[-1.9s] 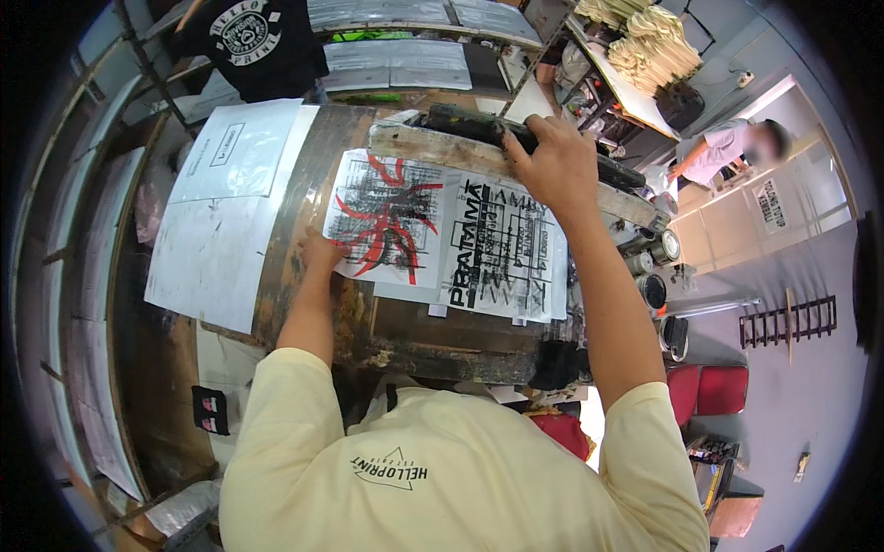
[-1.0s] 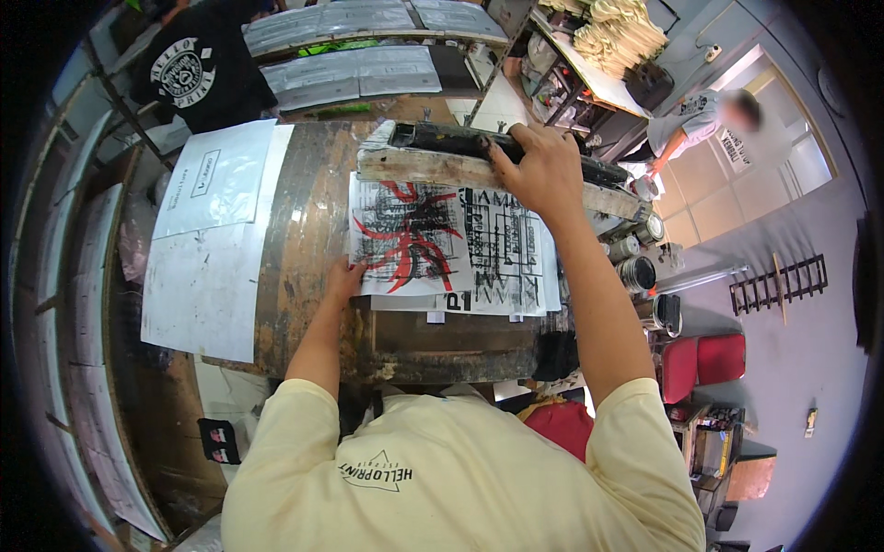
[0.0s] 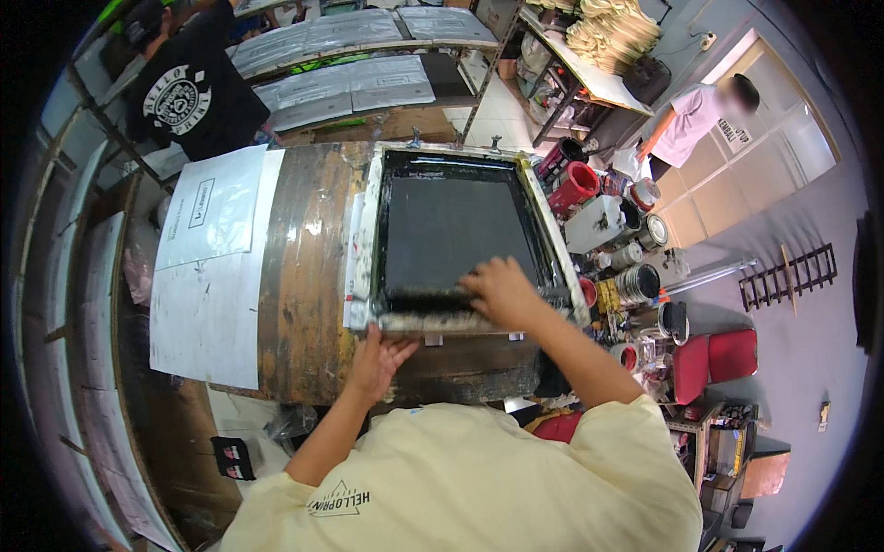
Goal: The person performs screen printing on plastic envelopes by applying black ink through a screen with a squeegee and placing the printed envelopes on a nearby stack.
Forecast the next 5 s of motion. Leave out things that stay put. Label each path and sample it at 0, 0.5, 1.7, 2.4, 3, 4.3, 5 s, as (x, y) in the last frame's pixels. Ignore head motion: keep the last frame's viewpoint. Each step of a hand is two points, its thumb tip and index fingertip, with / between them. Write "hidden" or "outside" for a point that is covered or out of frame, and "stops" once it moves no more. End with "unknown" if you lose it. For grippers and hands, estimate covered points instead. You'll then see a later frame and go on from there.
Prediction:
wooden screen printing frame: (463, 237) (447, 253) (455, 246) (455, 254) (469, 232) (498, 149) (505, 140)
black ink-covered squeegee: (477, 297) (454, 177) (462, 325) (455, 189) (478, 310) (521, 125) (527, 118)
test sheet with red and black print: (354, 255) (354, 255) (354, 255) (354, 255) (354, 255) (416, 243) (480, 240)
left hand: (369, 321)/(399, 321) (370, 348)/(395, 361) (361, 330)/(404, 346) (367, 341)/(399, 363) (369, 321)/(411, 334) (375, 266)/(351, 248) (441, 248)/(436, 251)
right hand: (479, 304)/(465, 280) (451, 184)/(443, 172) (453, 345)/(452, 324) (441, 199)/(442, 185) (463, 320)/(467, 304) (492, 123)/(514, 113) (498, 121)/(522, 114)

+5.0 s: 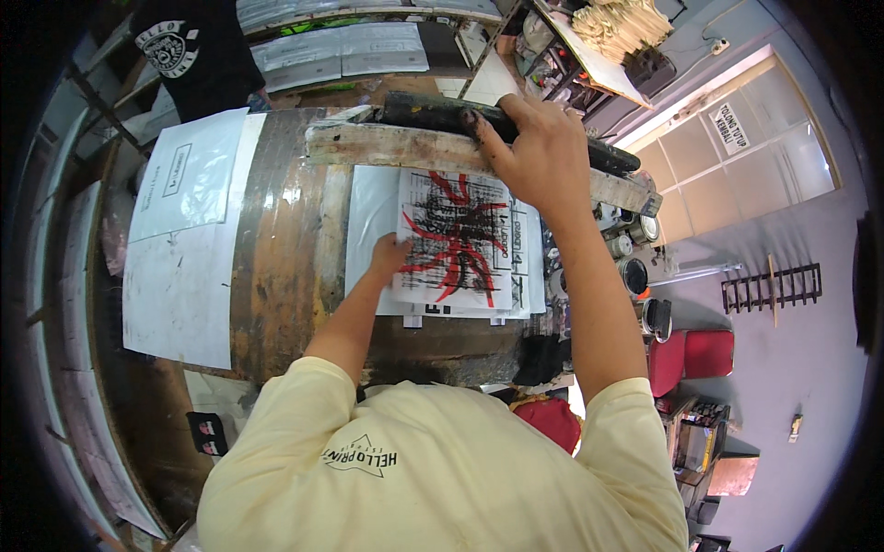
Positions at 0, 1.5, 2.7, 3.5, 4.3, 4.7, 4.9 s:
wooden screen printing frame: (481, 149) (455, 153) (414, 211) (413, 269) stops
black ink-covered squeegee: (511, 124) hidden (478, 177) (448, 247) (424, 243) (417, 186) (417, 188)
test sheet with red and black print: (450, 237) (252, 407) hidden hidden hidden hidden hidden
test sheet with black lettering: (517, 259) (267, 533) hidden hidden hidden hidden hidden
left hand: (409, 244)/(403, 246) (232, 456)/(233, 452) (242, 479)/(225, 484) (369, 359)/(354, 319) (334, 384)/(310, 349) stops
right hand: (474, 126)/(506, 117) (531, 134)/(540, 130) (467, 179)/(493, 152) (394, 254)/(429, 212) (422, 254)/(407, 234) (412, 192)/(401, 179) (411, 193)/(402, 178)

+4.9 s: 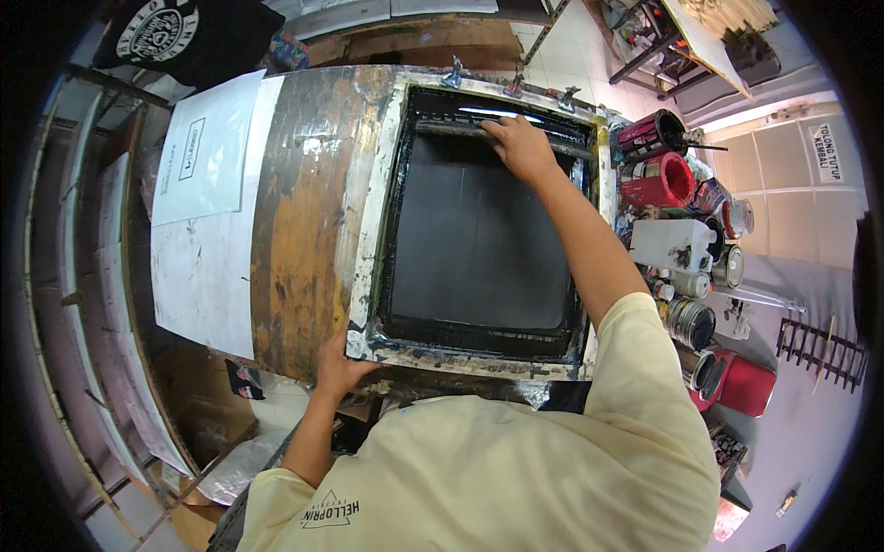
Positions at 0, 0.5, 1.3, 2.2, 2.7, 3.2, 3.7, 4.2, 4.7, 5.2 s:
wooden screen printing frame: (483, 228) (485, 230) (494, 222) (500, 213) (515, 230) (532, 231) (549, 212) (559, 178) (528, 198) (516, 186)
black ink-covered squeegee: (503, 138) (494, 225) (484, 323) (521, 156) (511, 329) (607, 225) (627, 181) (635, 150) (628, 174) (615, 171)
white plastic envelope: (489, 274) (489, 274) (489, 274) (489, 274) (489, 274) (489, 274) (506, 242) (498, 261) (391, 248) (317, 268)
left hand: (384, 360)/(358, 323) (388, 353)/(367, 309) (400, 333)/(368, 285) (396, 344)/(368, 294) (401, 331)/(368, 280) (377, 269)/(372, 256) (392, 293)/(387, 283) (406, 253)/(404, 243) (288, 260)/(290, 243) (262, 254)/(247, 251)
right hand: (494, 144)/(485, 124) (474, 231)/(479, 209) (466, 341)/(466, 317) (493, 158)/(500, 146) (481, 334)/(492, 314) (557, 219)/(592, 179) (568, 173)/(608, 133) (581, 139)/(624, 119) (597, 163)/(634, 145) (613, 175)/(641, 144)

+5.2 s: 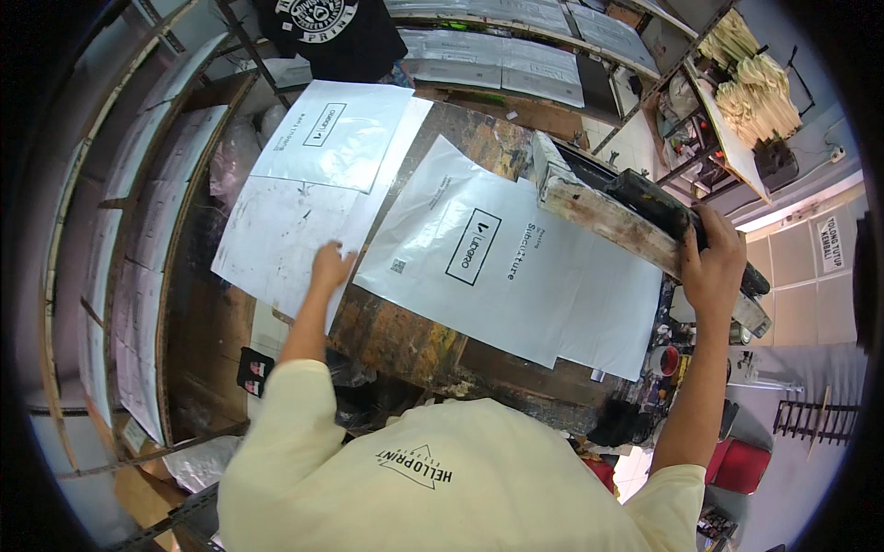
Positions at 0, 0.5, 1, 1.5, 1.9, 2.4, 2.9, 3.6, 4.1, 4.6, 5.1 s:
wooden screen printing frame: (635, 228) (636, 220) (641, 223) (635, 226) (642, 248) (579, 270) (574, 269) (580, 273) (580, 274) (572, 271) (563, 268)
black ink-covered squeegee: (687, 225) (692, 223) (694, 226) (692, 228) (673, 255) (600, 272) (597, 199) (569, 330) (559, 352) (555, 341) (596, 200)
white plastic envelope: (477, 255) (473, 255) (427, 255) (350, 240) stops
left hand: (354, 251)/(337, 245) (362, 277)/(359, 276) (303, 230)/(301, 230) (244, 192)/(239, 190) (508, 266)/(497, 196) (479, 357)/(462, 306) (479, 362)/(463, 312) (482, 354)/(468, 306) (479, 348)/(467, 300) (472, 358)/(460, 306) (474, 365)/(461, 308)
right hand: (687, 226)/(699, 213) (691, 222)/(701, 206) (687, 225)/(700, 207) (684, 229)/(698, 214) (656, 249)/(686, 218) (598, 287)/(594, 260) (593, 204)/(586, 186) (554, 334)/(561, 312) (544, 357)/(550, 339) (538, 347)/(544, 321) (581, 203)/(587, 196)

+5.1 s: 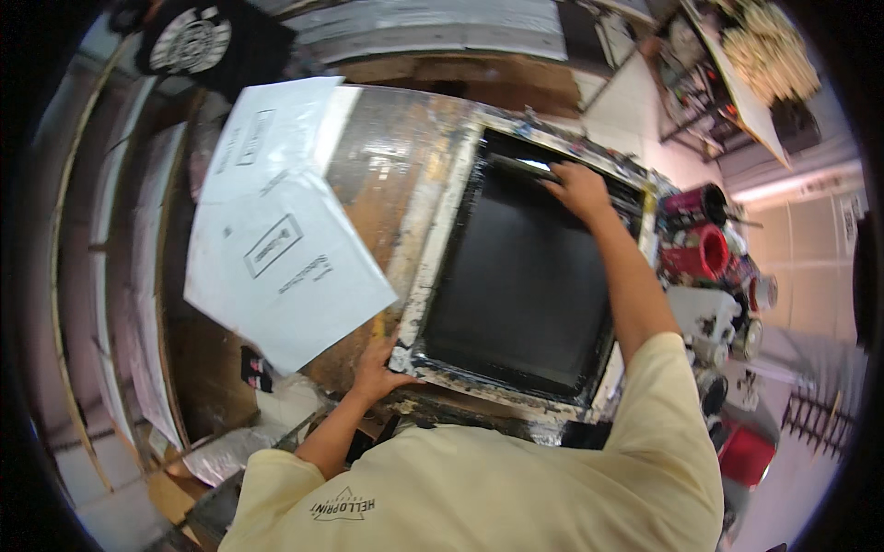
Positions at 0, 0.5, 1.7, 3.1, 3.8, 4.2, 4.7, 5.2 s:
wooden screen printing frame: (522, 269) (515, 286) (543, 239) (577, 275) (585, 271) (572, 275) (546, 253) (519, 247)
black ink-covered squeegee: (564, 182) (518, 374) (663, 286) (647, 259) (662, 261) (651, 261) (648, 271) (628, 259)
white plastic envelope: (283, 259) (283, 259) (271, 269) (248, 278) stops
white plastic envelope: (519, 311) (519, 311) (519, 311) (521, 304) (502, 330) (482, 324) (389, 212) (343, 163)
left hand: (419, 382)/(400, 324) (430, 380)/(403, 314) (239, 298)/(225, 288) (419, 337)/(417, 327) (448, 311)/(438, 304) (386, 277)/(384, 271) (282, 199)/(290, 187) (240, 156)/(237, 144)
right hand: (542, 188)/(552, 176) (505, 381)/(515, 361) (652, 283)/(682, 245) (615, 254)/(661, 217) (615, 243)/(661, 210) (620, 254)/(660, 238) (626, 273)/(662, 240) (634, 293)/(674, 241)

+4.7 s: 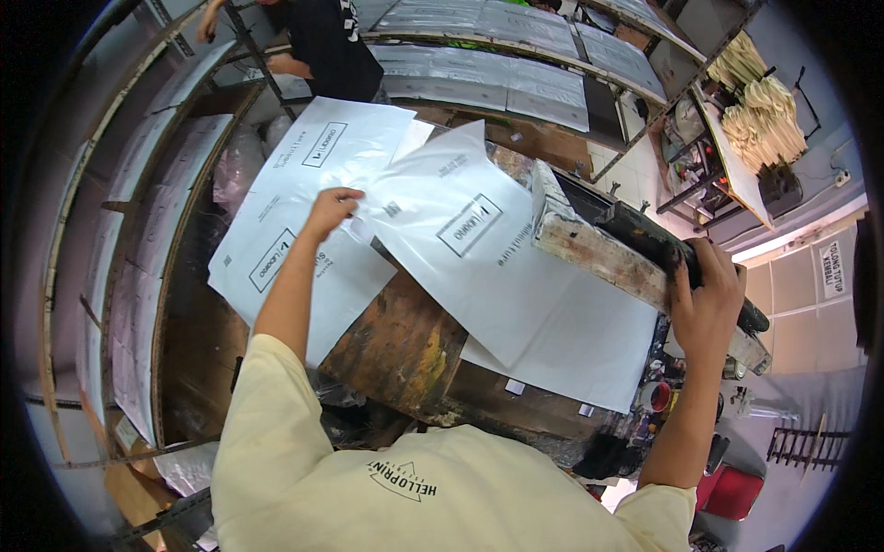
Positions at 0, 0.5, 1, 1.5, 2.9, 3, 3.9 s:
wooden screen printing frame: (628, 255) (613, 251) (655, 257) (658, 296) (603, 307) (599, 308) (560, 307)
black ink-covered squeegee: (688, 262) (679, 254) (695, 238) (689, 274) (593, 361) (584, 367) (592, 232)
white plastic envelope: (472, 232) (405, 190) (418, 203) stops
left hand: (355, 205)/(362, 196) (303, 158)/(302, 146) (538, 425)/(559, 386) (541, 438)/(565, 389) (500, 367)/(480, 322) (495, 374)/(475, 330) (463, 397)/(446, 356)
right hand: (677, 263)/(694, 246) (686, 269)/(702, 243) (683, 233)/(699, 232) (675, 254)/(687, 254) (584, 366)/(590, 333) (578, 374)/(578, 343) (575, 229)/(582, 221)

